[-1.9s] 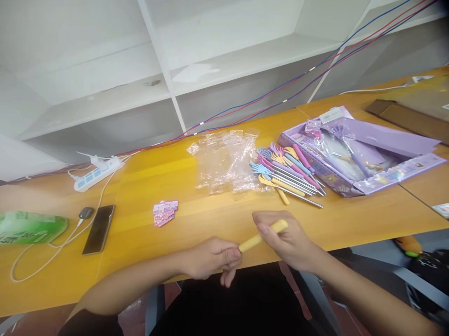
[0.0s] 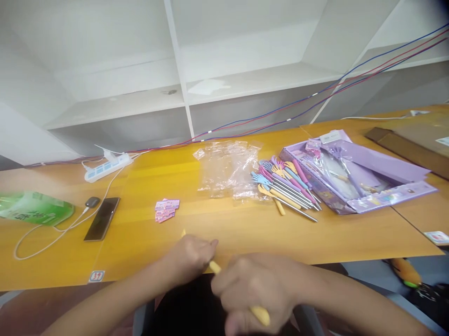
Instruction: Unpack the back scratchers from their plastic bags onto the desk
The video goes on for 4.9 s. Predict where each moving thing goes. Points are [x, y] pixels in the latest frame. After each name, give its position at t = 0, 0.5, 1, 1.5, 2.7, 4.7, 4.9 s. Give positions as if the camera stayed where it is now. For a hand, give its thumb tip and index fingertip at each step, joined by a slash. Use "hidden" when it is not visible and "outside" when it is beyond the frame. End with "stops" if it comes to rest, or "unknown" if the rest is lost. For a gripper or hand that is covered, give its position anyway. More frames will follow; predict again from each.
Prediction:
yellow back scratcher with metal shaft: [200, 254] [188, 245] [266, 196] [277, 170] [279, 186] stops
yellow handle grip: [240, 294] [342, 299] [278, 215] [287, 165] hidden hidden [298, 182]
pink back scratcher with metal shaft: [316, 152] [316, 152] [316, 152] [316, 152] hidden [262, 174] [208, 207]
pink handle grip: hidden hidden hidden hidden hidden [261, 212] [205, 242]
clear plastic bag: [321, 162] [321, 162] [321, 162] hidden hidden [272, 184] [206, 223]
pink paper label: hidden hidden hidden hidden hidden [269, 142] [214, 188]
left hand: [215, 249]/[213, 257] [207, 246]/[188, 260] [238, 211]/[250, 214] [240, 220]/[244, 229] [232, 235]/[238, 240] [217, 200]/[226, 206] [208, 196]/[212, 201]
right hand: [223, 334]/[255, 314] [287, 275]/[269, 269] [263, 207]/[258, 209] [294, 174]/[287, 172] unknown

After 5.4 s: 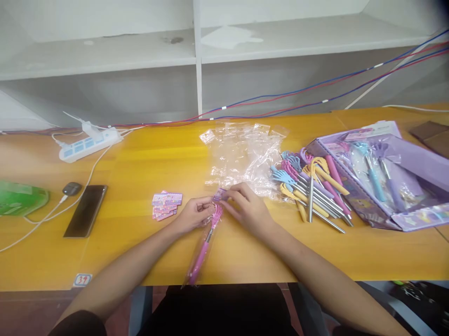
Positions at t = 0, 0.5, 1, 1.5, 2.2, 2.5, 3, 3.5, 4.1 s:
pink back scratcher with metal shaft: [215, 218] [219, 224] [218, 228] [212, 234] [213, 215] [227, 206] [252, 205] [276, 190] [269, 186]
pink handle grip: [199, 260] [200, 265] [194, 266] [192, 269] [207, 258] [220, 243] [224, 224] [238, 214] [230, 198]
clear plastic bag: [207, 239] [209, 244] [206, 246] [202, 250] [211, 236] [225, 221] [250, 202] [276, 186] [301, 149]
pink paper label: [222, 195] [223, 199] [227, 205] [210, 192] [167, 202] stops
left hand: [219, 207]/[224, 203] [222, 214]/[223, 218] [223, 215]/[226, 217] [221, 220]/[226, 216] [211, 204]/[219, 193] [219, 216]/[225, 204] [219, 233]/[227, 230] [226, 232]/[226, 221] [221, 227]/[224, 206]
right hand: [224, 201]/[224, 197] [232, 199]/[229, 201] [240, 199]/[230, 201] [211, 185]/[211, 189] [222, 203]/[223, 195] [221, 206]/[227, 207] [243, 206]/[252, 209] [277, 184]/[285, 177] unknown

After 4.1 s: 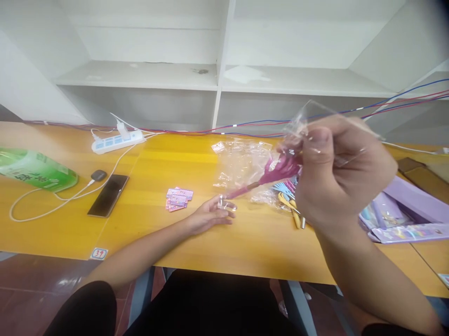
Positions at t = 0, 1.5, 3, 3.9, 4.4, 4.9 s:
pink back scratcher with metal shaft: [270, 175] [240, 208] [278, 294] [320, 274] [262, 239] [321, 180]
pink handle grip: [237, 193] [221, 223] [232, 301] [231, 282] [230, 238] hidden
clear plastic bag: [291, 149] [320, 143] [261, 177] stops
left hand: [228, 215]/[231, 201] [234, 232]/[213, 227] [242, 303]/[219, 321] [240, 284]/[218, 295] [232, 229]/[240, 241] [229, 222]/[231, 224]
right hand: [302, 136]/[281, 156] [289, 101]/[291, 112] [241, 294]/[263, 306] [276, 266]/[296, 285] [259, 244]/[246, 236] [317, 188]/[318, 187]

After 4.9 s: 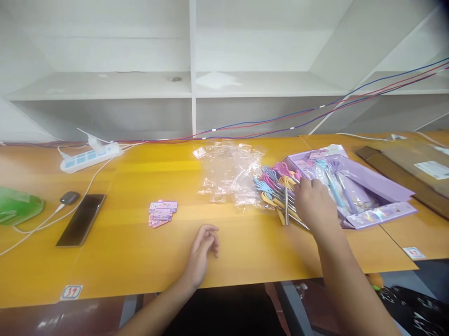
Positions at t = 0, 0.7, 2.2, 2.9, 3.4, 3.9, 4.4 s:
pink back scratcher with metal shaft: [297, 179] [291, 178] [281, 179] stops
blue back scratcher with metal shaft: [323, 169] [323, 169] [202, 222] [206, 230] [203, 229] [204, 231] hidden
blue handle grip: [337, 196] [337, 196] [193, 263] [180, 264] [177, 261] [176, 262] hidden
clear plastic bag: [330, 183] [330, 183] [197, 242] [192, 250] [189, 247] [190, 248] hidden
pink paper label: hidden hidden [208, 194] [216, 203] [218, 204] [217, 207] [178, 217]
left hand: [215, 235]/[218, 235] [233, 260]/[237, 258] [206, 201]/[208, 206] [215, 211]/[218, 219] [214, 208]/[218, 212] [214, 211]/[219, 214] unknown
right hand: [295, 187]/[296, 185] [293, 181]/[298, 174] [215, 212]/[218, 221] [219, 209]/[220, 211] [233, 200]/[226, 202] [223, 206]/[221, 206] [186, 206]/[185, 208]

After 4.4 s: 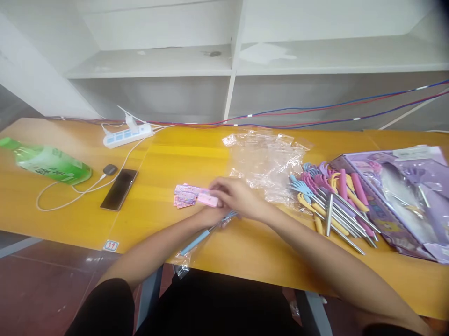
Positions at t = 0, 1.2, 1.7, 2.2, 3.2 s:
blue back scratcher with metal shaft: hidden [207, 192] [251, 226] [310, 234] [254, 248]
blue handle grip: hidden [228, 226] [296, 271] [351, 297] [291, 248]
clear plastic bag: hidden [206, 194] [204, 162] [278, 162] [294, 169]
right hand: [213, 190]/[211, 192] [239, 240]/[238, 237] [309, 295]/[305, 294] [382, 328]/outside [298, 235]/[304, 259]

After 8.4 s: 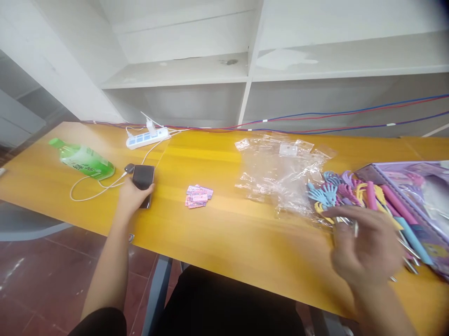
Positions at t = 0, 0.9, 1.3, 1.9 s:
black smartphone: [142, 185] [241, 191] stops
left hand: [154, 186]/[138, 181] [226, 192]/[227, 182] [227, 194]/[230, 180] [226, 194]/[229, 179]

